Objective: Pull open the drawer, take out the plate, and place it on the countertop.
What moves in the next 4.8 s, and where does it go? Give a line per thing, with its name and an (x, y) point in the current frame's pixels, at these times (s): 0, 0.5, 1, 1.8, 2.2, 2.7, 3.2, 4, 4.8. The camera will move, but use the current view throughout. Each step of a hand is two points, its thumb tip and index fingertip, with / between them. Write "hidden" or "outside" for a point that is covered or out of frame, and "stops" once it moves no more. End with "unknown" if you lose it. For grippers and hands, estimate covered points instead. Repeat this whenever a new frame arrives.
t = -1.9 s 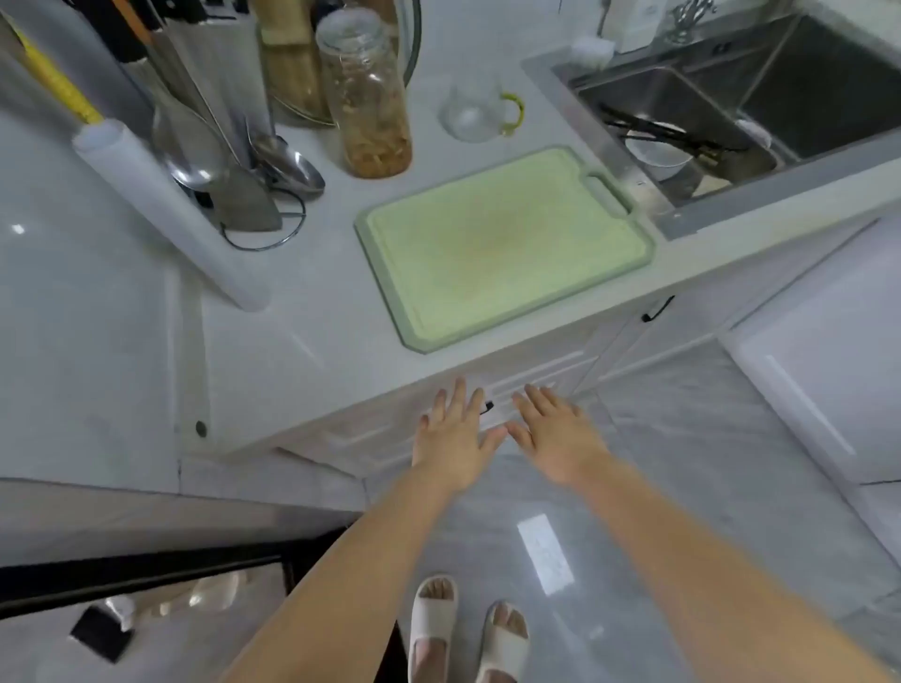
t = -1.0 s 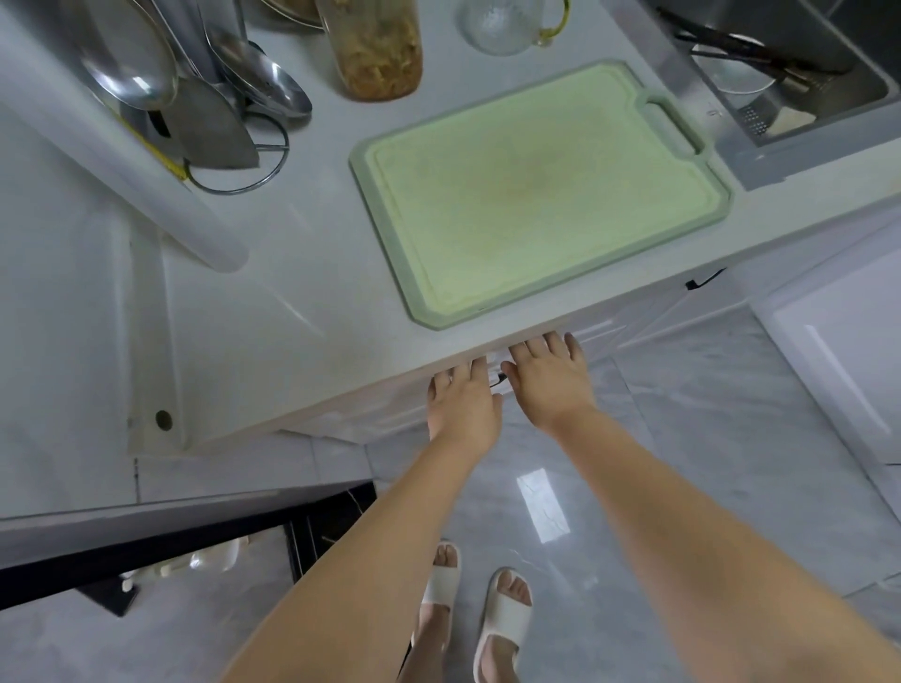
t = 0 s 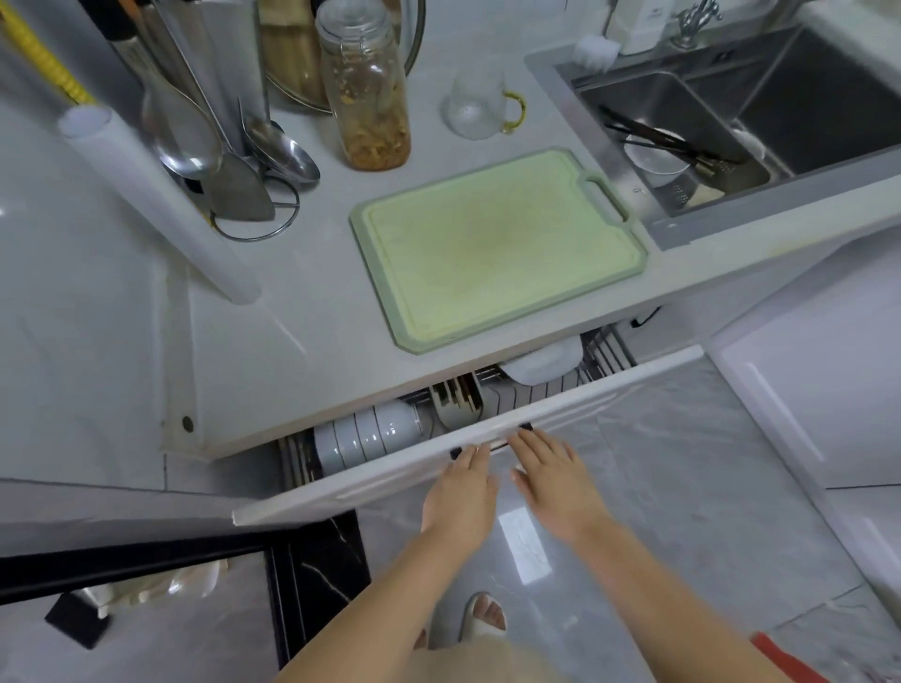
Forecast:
white dish drawer with wire rack: (486, 430) (488, 462) (487, 479) (497, 522) (512, 519) stops
round white plate: hidden (582, 395) (582, 395) (582, 395) (582, 395) (582, 395) (581, 394) (595, 408) (770, 457)
left hand: (495, 471)/(486, 440) (477, 502)/(493, 462) (513, 535)/(509, 536) (529, 618)/(523, 617) (536, 613)/(537, 619) (544, 438)/(539, 431) (538, 398)/(531, 381) (540, 421)/(539, 385) (673, 448)/(685, 390)
right hand: (513, 467)/(509, 431) (527, 484)/(518, 458) (539, 519)/(537, 514) (573, 603)/(566, 597) (574, 594)/(570, 593) (618, 465)/(619, 455) (615, 429)/(629, 425) (641, 446)/(645, 425) (843, 557)/(865, 523)

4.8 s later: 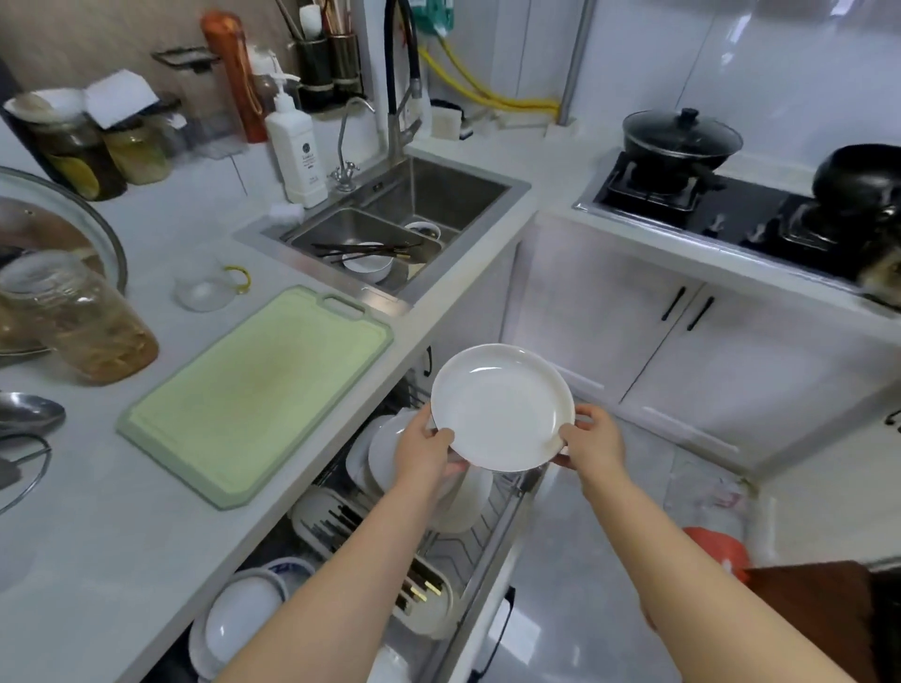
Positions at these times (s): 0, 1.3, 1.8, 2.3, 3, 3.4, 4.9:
round white plate: (503, 407) (654, 338) (646, 292) (630, 233) (578, 175) (558, 154) (492, 150)
left hand: (449, 438)/(439, 398) (612, 357)/(592, 326) (613, 299)/(594, 280) (607, 239)/(586, 232) (551, 171)/(543, 168) (535, 150)/(530, 146) (472, 146)/(465, 147)
right hand: (567, 436)/(566, 410) (719, 368)/(715, 346) (701, 313)/(695, 292) (679, 240)/(665, 225) (618, 181)/(608, 168) (594, 159)/(584, 145) (515, 148)/(513, 141)

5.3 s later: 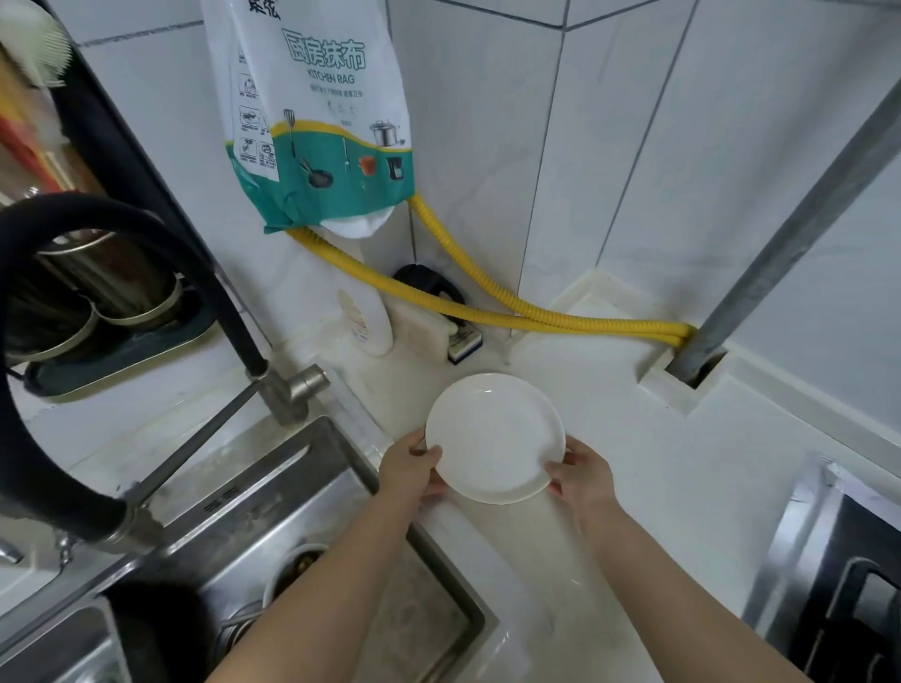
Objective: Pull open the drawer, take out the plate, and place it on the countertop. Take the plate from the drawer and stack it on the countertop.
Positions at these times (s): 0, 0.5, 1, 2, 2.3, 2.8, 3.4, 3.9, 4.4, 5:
round white plate: (496, 438) (493, 436) (493, 482) stops
left hand: (440, 451)/(432, 429) (439, 446)/(431, 434) (419, 539)/(416, 524) outside unknown
right hand: (544, 469)/(544, 438) (541, 468)/(537, 447) (505, 538)/(504, 530) outside outside outside outside outside outside outside

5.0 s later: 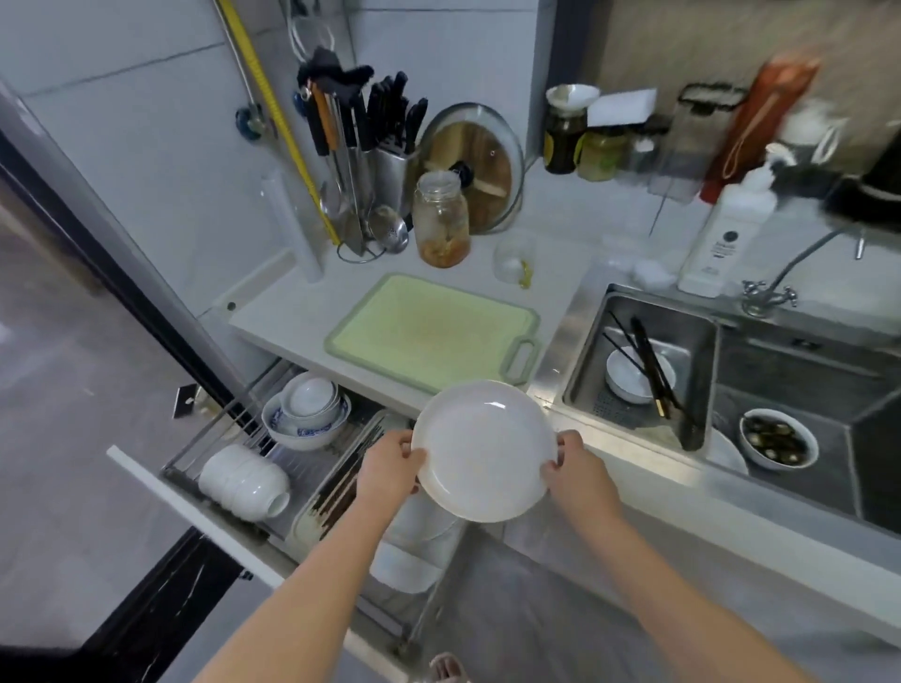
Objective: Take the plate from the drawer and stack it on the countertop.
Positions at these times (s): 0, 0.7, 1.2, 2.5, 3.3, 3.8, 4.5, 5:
round white plate: (484, 451) (839, 464) outside outside outside stops
left hand: (419, 451)/(418, 437) (736, 430)/(745, 420) outside outside outside outside (768, 491)/(742, 480) (565, 553)/(548, 553)
right hand: (548, 462)/(553, 452) outside outside outside outside outside (820, 515)/(823, 501) (635, 550)/(632, 533)

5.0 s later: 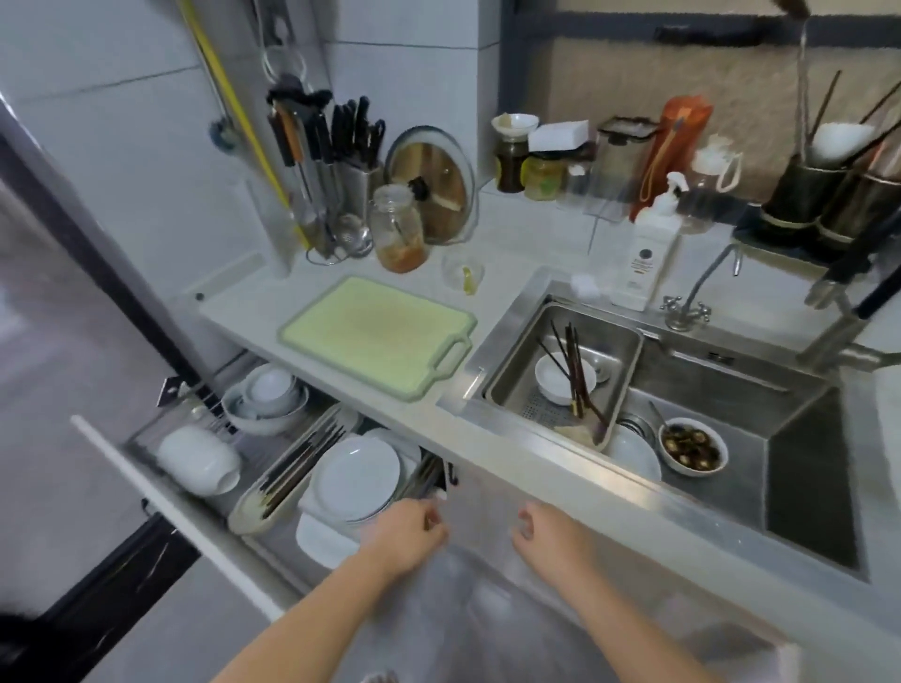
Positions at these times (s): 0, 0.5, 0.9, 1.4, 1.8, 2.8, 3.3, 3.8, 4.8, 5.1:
round white plate: (356, 476) (356, 476) (356, 476) (352, 473) (357, 478) (344, 464) (386, 504) (537, 555) (882, 528) outside
left hand: (448, 522)/(438, 524) (333, 512)/(331, 517) (305, 484)/(304, 491) (311, 472)/(310, 463) (315, 477)/(318, 464) (293, 469)/(308, 452) (328, 507)/(345, 489) (460, 548)/(484, 517) (769, 476)/(804, 474) (846, 465)/(867, 453)
right hand: (511, 524)/(517, 512) (386, 518)/(395, 515) (352, 501)/(357, 506) (370, 487)/(395, 480) (385, 500)/(395, 502) (376, 498)/(372, 487) (427, 550)/(435, 538) (590, 623)/(598, 617) outside outside

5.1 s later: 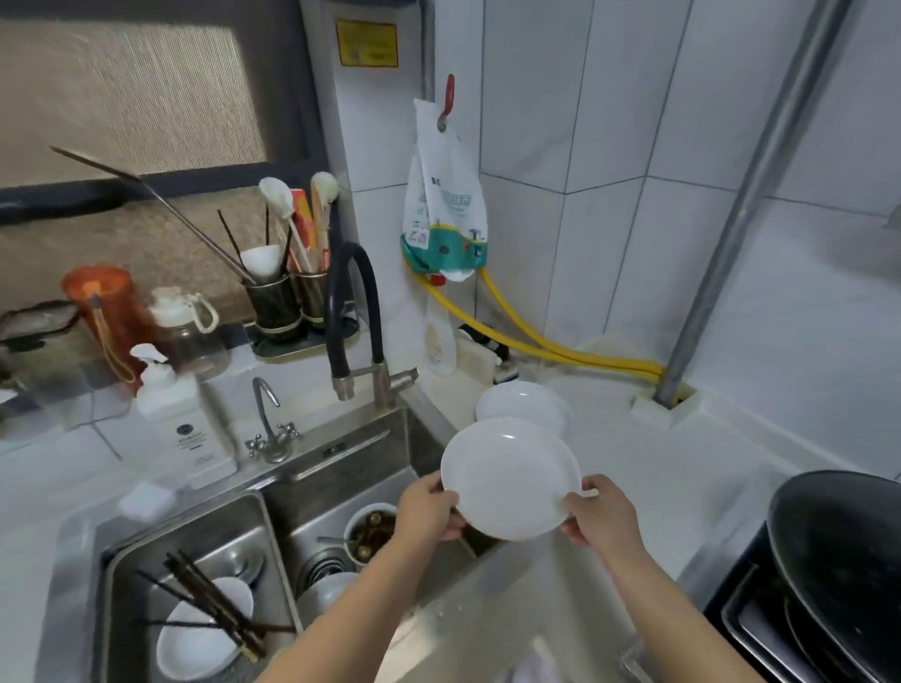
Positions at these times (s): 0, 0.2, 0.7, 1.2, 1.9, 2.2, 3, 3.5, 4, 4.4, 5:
round white plate: (510, 477) (517, 434) (526, 404) (525, 409) (522, 412) (522, 412) (522, 412) hidden hidden hidden hidden
left hand: (451, 496)/(451, 469) (466, 451)/(462, 433) (484, 418)/(480, 406) (484, 422)/(481, 406) (460, 487)/(448, 475) (426, 588)/(410, 581) outside outside outside outside outside
right hand: (570, 502)/(572, 490) (570, 458)/(571, 450) (570, 419)/(563, 420) (569, 425)/(562, 425) (531, 473)/(537, 464) (496, 553)/(500, 530) outside outside outside outside outside

